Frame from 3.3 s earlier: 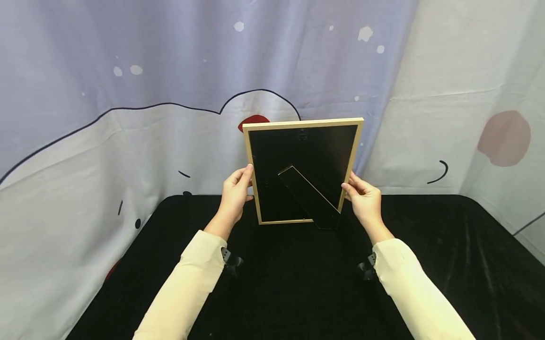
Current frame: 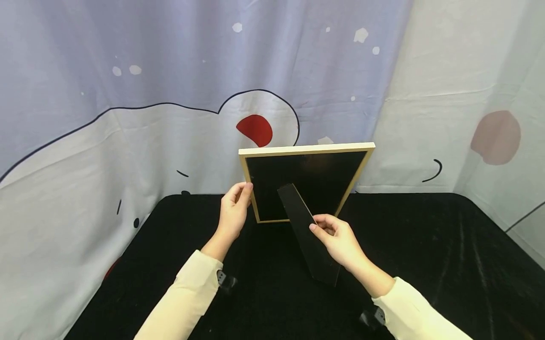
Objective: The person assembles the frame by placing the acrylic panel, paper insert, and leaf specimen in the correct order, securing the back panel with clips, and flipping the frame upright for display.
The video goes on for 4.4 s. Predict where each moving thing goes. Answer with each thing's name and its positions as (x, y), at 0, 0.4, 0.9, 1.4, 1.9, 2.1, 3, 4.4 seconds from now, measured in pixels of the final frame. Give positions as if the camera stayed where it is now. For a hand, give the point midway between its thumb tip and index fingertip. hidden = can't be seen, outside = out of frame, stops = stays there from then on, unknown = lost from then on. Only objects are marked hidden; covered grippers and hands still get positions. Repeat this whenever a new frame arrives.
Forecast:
wooden picture frame with leaves: hidden (304, 190) (305, 195) (305, 198) (305, 198) (305, 198) (305, 199) (311, 199)

